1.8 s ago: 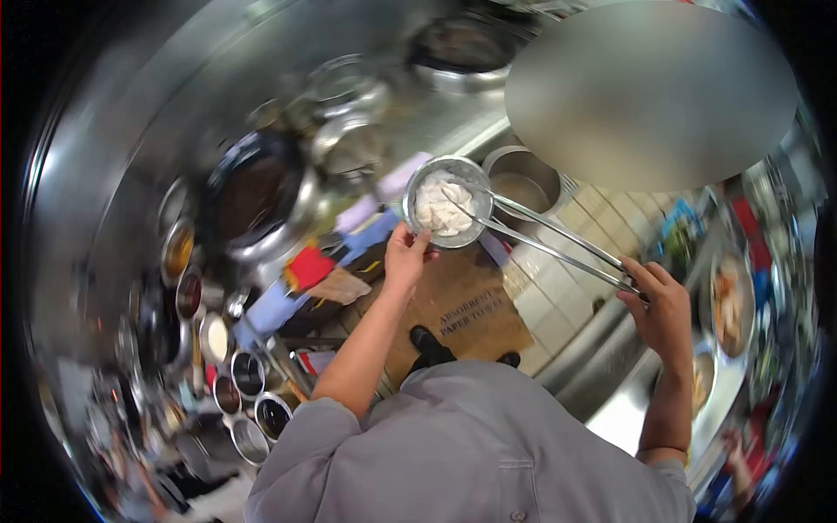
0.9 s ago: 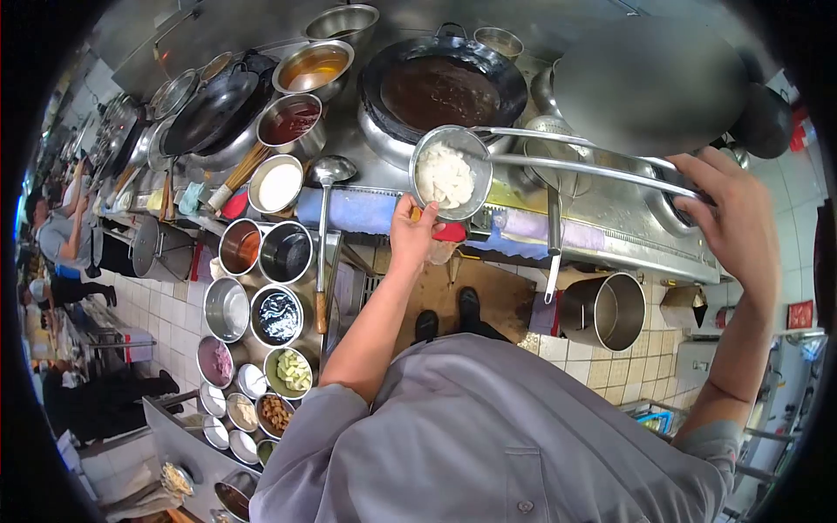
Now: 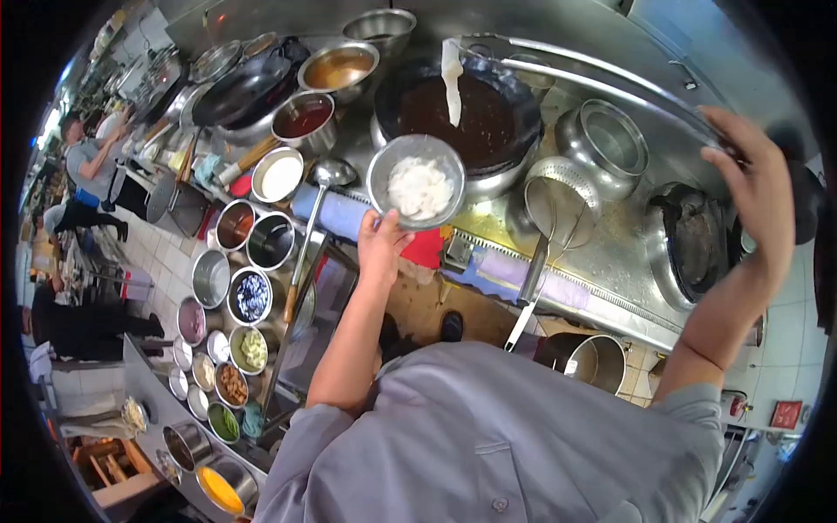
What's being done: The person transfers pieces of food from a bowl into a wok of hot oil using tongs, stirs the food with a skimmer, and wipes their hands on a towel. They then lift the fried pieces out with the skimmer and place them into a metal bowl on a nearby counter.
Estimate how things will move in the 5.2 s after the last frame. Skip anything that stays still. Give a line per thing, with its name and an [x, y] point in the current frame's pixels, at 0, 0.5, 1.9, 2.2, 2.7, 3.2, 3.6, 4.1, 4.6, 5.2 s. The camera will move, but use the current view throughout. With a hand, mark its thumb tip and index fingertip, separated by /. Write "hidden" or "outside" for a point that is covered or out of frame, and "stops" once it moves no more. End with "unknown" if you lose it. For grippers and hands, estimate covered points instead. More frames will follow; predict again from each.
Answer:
small steel bowl of battered food: [416, 182] [354, 216] [356, 153] [348, 178] [321, 187] [345, 175] [349, 180] [344, 190] [311, 200] [355, 193]
long metal tongs: [608, 78] [467, 87] [463, 99] [468, 101] [496, 112] [397, 172] [435, 125] [484, 90] [496, 60] [383, 180]
white battered food strip: [452, 81] [416, 118] hidden hidden hidden hidden hidden hidden hidden hidden
white battered food strip: hidden hidden [337, 93] [380, 91] hidden hidden hidden hidden hidden hidden
white battered food strip: hidden hidden hidden hidden hidden hidden [328, 120] [416, 88] hidden hidden
left hand: [396, 211]/[391, 215] [335, 240]/[334, 248] [344, 177]/[340, 186] [332, 201]/[330, 203] [314, 212]/[311, 218] [341, 205]/[336, 214] [341, 206]/[335, 213] [329, 214]/[325, 222] [298, 226]/[294, 231] [340, 218]/[333, 223]
right hand: [719, 152]/[713, 113] [520, 112]/[525, 91] [569, 165]/[570, 124] [546, 148]/[550, 121] [550, 160]/[559, 139] [473, 196]/[469, 163] [539, 173]/[536, 136] [535, 108]/[540, 92] [566, 98]/[572, 75] [461, 208]/[457, 173]

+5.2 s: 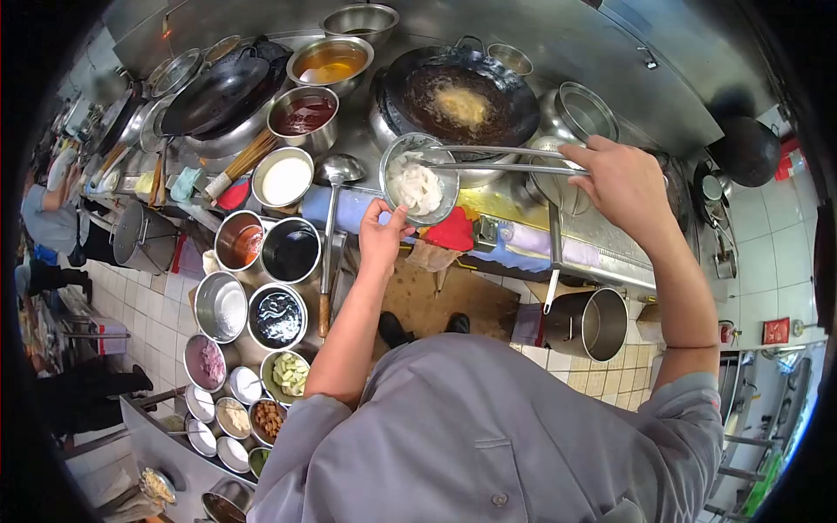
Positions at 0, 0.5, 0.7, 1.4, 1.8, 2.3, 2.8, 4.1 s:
small steel bowl of battered food: [418, 179] [425, 183] [426, 186] [430, 191] [422, 183] [430, 169] [420, 175] [467, 171]
long metal tongs: [500, 160] [573, 133] [543, 142] [520, 169] [588, 115] [541, 159] [571, 148] [590, 174]
white battered food strip: hidden [493, 98] [484, 130] hidden hidden hidden hidden hidden
left hand: [404, 207]/[396, 213] [409, 209]/[397, 217] [410, 216]/[399, 226] [414, 222]/[407, 229] [404, 211]/[396, 220] [415, 200]/[409, 207] [407, 204]/[402, 211] [459, 197]/[453, 203]
right hand: [582, 181]/[575, 154] [631, 173]/[632, 151] [591, 169]/[592, 152] [597, 177]/[587, 152] [673, 166]/[670, 137] [617, 176]/[608, 151] [650, 176]/[646, 148] [647, 172]/[637, 155]

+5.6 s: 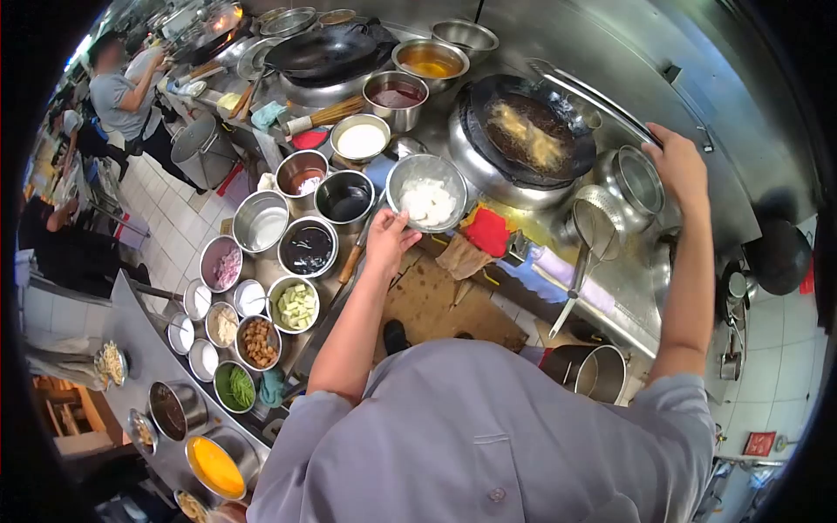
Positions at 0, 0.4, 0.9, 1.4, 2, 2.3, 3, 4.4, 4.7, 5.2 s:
small steel bowl of battered food: [426, 192] [466, 191] [494, 198] [506, 207] [478, 218] [451, 215] [444, 186] [414, 205] [421, 193] [457, 184]
long metal tongs: [602, 105] [532, 188] [592, 202] [601, 236] [636, 155] [579, 123] [570, 203] [585, 104] [541, 179] [553, 185]
white battered food strip: hidden hidden hidden [534, 225] [571, 125] [525, 103] hidden hidden hidden hidden
left hand: [404, 214]/[398, 218] [438, 202]/[430, 205] [469, 212]/[462, 216] [484, 224]/[474, 228] [455, 237]/[446, 241] [428, 237]/[419, 242] [430, 215]/[423, 219] [397, 228]/[394, 229] [410, 220]/[406, 223] [443, 209]/[436, 212]
right hand: [651, 145]/[653, 128] [611, 217]/[605, 186] [663, 238]/[661, 210] [662, 261]/[661, 241] [680, 201]/[681, 182] [611, 152]/[614, 143] [642, 236]/[638, 208] [618, 137]/[624, 128] [609, 204]/[603, 182] [620, 219]/[618, 198]

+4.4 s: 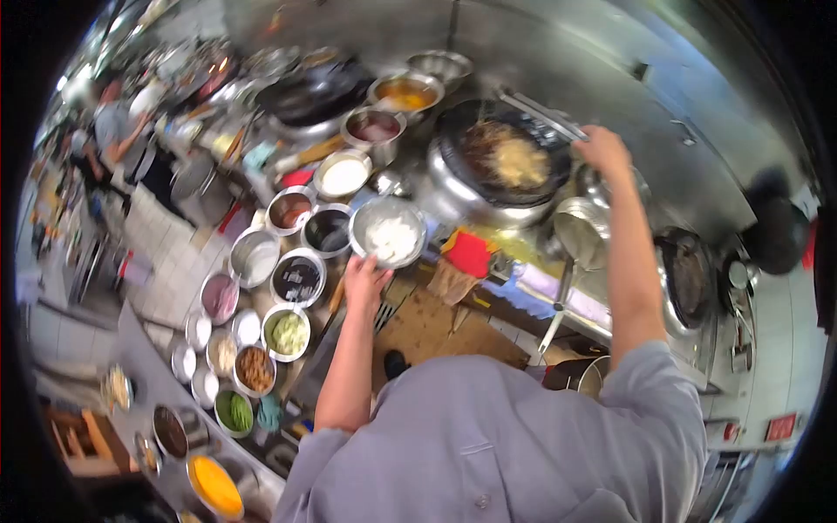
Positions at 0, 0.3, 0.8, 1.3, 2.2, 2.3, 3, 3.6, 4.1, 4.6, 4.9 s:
small steel bowl of battered food: [388, 233] [394, 221] [426, 209] [421, 212] [417, 217] [420, 219] [413, 230] [379, 228] [430, 209] [435, 205] [433, 202]
long metal tongs: [543, 115] [492, 193] [503, 197] [546, 153] [461, 213] [468, 215] [551, 148] [485, 133] [475, 206] [490, 217] [498, 200]
white battered food strip: hidden hidden hidden hidden [406, 221] [412, 222] [478, 135] hidden hidden hidden hidden
left hand: [373, 255]/[372, 257] [386, 247]/[382, 251] [415, 234]/[409, 237] [403, 235]/[396, 239] [402, 241]/[394, 247] [405, 243]/[397, 247] [394, 251]/[386, 254] [365, 254]/[361, 259] [416, 239]/[409, 243] [420, 230]/[413, 234] [418, 227]/[410, 231]
right hand: [579, 142]/[585, 132] [562, 207]/[554, 187] [576, 221]/[571, 200] [598, 185]/[599, 170] [543, 213]/[536, 199] [549, 218]/[542, 203] [610, 181]/[609, 164] [564, 151]/[561, 129] [546, 200]/[534, 179] [571, 214]/[562, 203] [585, 205]/[577, 195]

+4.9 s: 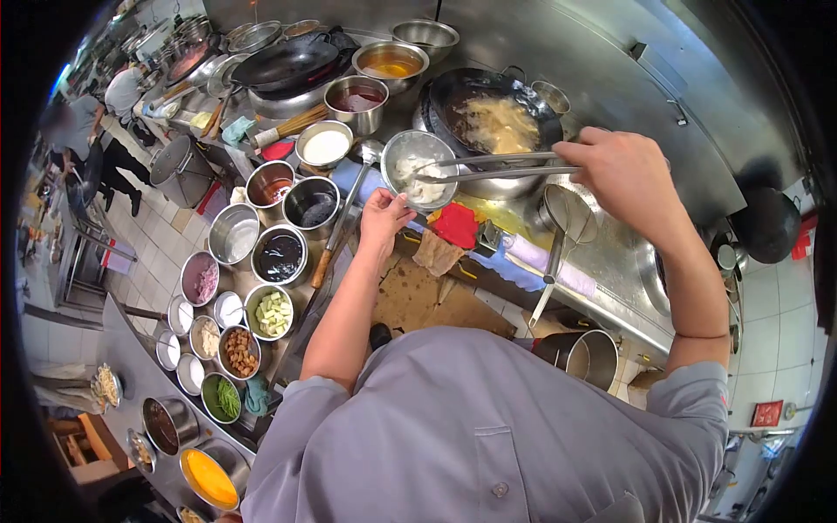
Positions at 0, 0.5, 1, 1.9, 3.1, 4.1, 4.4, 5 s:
small steel bowl of battered food: [420, 170] [406, 185] [384, 190] [431, 179] [393, 169] [393, 163] [388, 172] [344, 174]
long metal tongs: [494, 166] [539, 114] [468, 151] [519, 178] [484, 175] [497, 126] [524, 93] [517, 91]
white battered food strip: hidden hidden hidden hidden hidden [396, 101] [430, 65] hidden
left hand: [405, 196]/[396, 200] [386, 206]/[376, 211] [374, 216]/[365, 221] [412, 202]/[404, 206] [389, 202]/[380, 205] [392, 193]/[385, 199] [376, 201]/[370, 206] [327, 202]/[321, 208]
right hand: [587, 175]/[580, 163] [593, 147]/[592, 131] [548, 171]/[538, 144] [586, 206]/[583, 183] [562, 202]/[560, 177] [573, 170]/[573, 146] [586, 134]/[589, 118] [558, 120]/[565, 110]

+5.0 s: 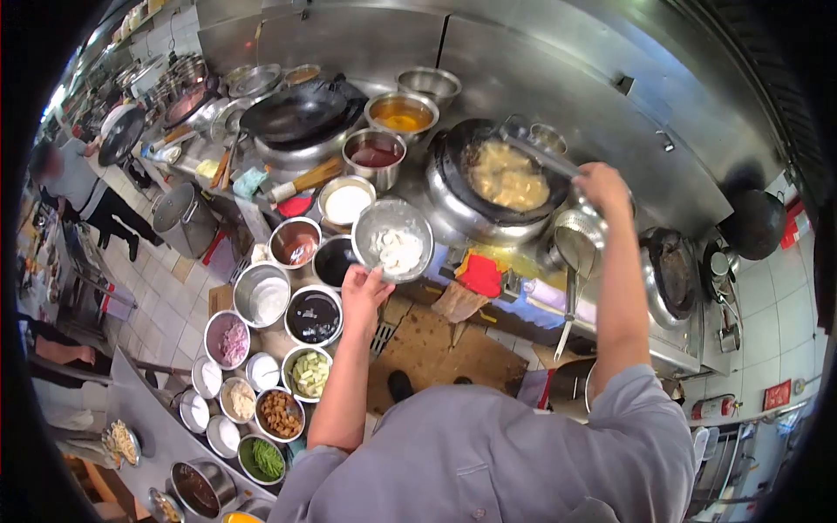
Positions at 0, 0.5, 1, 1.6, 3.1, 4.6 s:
small steel bowl of battered food: [392, 241] [421, 220] [442, 220] [459, 219] [456, 219] [447, 229]
long metal tongs: [543, 154] [507, 217] [564, 189] [565, 206] [527, 215] [544, 225]
left hand: [377, 269]/[371, 274] [414, 254]/[407, 257] [438, 252]/[432, 256] [452, 253]/[444, 258] [444, 251]/[437, 255] [436, 253]/[431, 256]
right hand: [580, 180]/[584, 170] [575, 242]/[575, 219] [627, 227]/[625, 205] [624, 221]/[619, 203] [586, 230]/[580, 209] [603, 239]/[600, 226]

